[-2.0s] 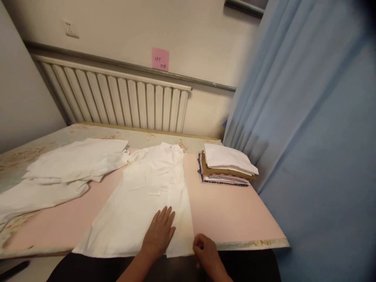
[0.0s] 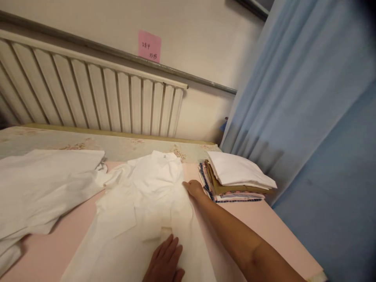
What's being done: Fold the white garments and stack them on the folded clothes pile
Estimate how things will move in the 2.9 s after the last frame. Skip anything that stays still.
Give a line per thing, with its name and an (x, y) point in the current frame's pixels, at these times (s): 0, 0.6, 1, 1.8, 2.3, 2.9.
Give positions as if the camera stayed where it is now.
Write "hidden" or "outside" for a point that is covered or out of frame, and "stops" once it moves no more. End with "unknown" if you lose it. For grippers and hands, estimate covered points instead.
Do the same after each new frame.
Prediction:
white short-sleeved coat: (147, 219) (147, 220) (146, 221) (142, 226) (139, 232) (140, 231)

